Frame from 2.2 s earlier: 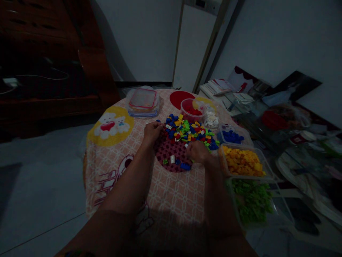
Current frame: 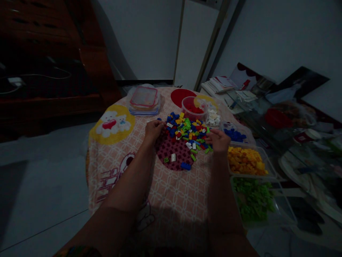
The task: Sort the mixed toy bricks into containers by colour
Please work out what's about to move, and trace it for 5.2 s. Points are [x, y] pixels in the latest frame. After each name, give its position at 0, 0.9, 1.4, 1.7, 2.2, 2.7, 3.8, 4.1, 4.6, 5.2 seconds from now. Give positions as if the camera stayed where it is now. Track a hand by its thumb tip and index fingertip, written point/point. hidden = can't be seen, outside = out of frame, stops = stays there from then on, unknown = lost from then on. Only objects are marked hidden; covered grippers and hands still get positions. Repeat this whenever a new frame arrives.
long blue toy brick: [186, 166] [189, 151] [235, 131] hidden hidden hidden hidden hidden hidden hidden
white toy brick: [173, 158] [173, 158] [173, 158] [173, 158] [172, 156] [188, 139] hidden hidden hidden hidden
right hand: [209, 132]/[209, 131] [186, 147]/[185, 146] [233, 131]/[237, 130] [198, 133]/[200, 135] [172, 160]/[171, 158] [190, 136]/[190, 136] [191, 144]/[186, 145] [186, 147]/[185, 149] [183, 151]/[183, 151] [214, 117]/[216, 113]

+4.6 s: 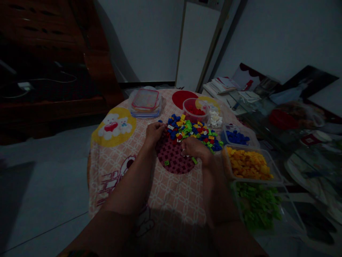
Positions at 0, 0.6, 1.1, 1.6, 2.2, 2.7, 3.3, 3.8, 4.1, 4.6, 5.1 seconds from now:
wide green toy brick: hidden hidden hidden hidden hidden hidden hidden hidden hidden [181, 147] [172, 151]
right hand: [185, 154]/[184, 153] [216, 119]/[219, 115] [196, 145]/[194, 147] [194, 147]/[192, 146] [207, 132]/[206, 132] [218, 124]/[223, 116] [208, 133]/[204, 134] [193, 129]/[192, 128] [188, 134]/[187, 129] [191, 136]/[186, 135] [201, 133]/[198, 135]

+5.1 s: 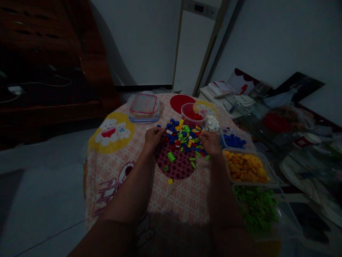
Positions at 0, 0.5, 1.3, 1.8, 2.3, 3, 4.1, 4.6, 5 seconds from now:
right hand: [200, 137]/[196, 139] [210, 141]/[206, 144] [197, 150]/[196, 151] [204, 138]/[203, 138] [226, 134]/[227, 129] [199, 146]/[196, 142] [231, 132]/[233, 129] [189, 148]/[191, 152] [184, 151]/[185, 152]

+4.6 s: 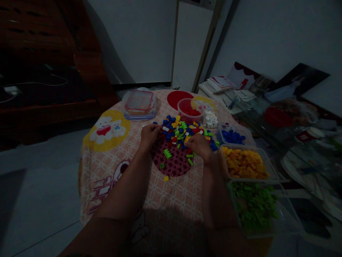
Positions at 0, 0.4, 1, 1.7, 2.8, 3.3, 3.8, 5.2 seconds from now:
right hand: [186, 144]/[188, 149] [181, 147]/[182, 149] [217, 124]/[217, 124] [207, 131]/[205, 129] [193, 143]/[186, 142] [184, 144]/[181, 142] [196, 131]/[194, 133] [179, 141]/[179, 144]

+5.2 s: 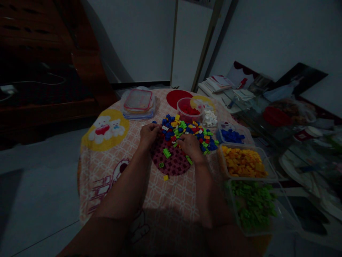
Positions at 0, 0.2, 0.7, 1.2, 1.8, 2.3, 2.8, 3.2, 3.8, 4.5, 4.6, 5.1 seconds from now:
right hand: [178, 140]/[179, 144] [186, 133]/[185, 136] [231, 129]/[240, 127] [199, 133]/[197, 134] [190, 142]/[188, 144] [192, 134]/[193, 135] [228, 127]/[233, 127] [205, 136]/[201, 134] [189, 140]/[187, 144] [226, 129]/[229, 127] [225, 129]/[228, 126] [221, 130]/[223, 125]

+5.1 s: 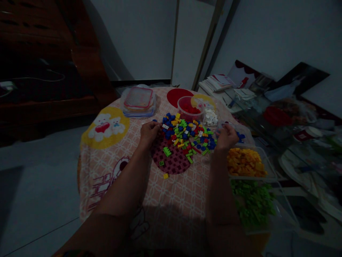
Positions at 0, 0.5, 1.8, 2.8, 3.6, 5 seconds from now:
right hand: [221, 129]/[223, 124] [183, 137]/[180, 136] [220, 129]/[219, 124] [203, 140]/[198, 137] [204, 141]/[204, 141] [204, 139]/[201, 139]

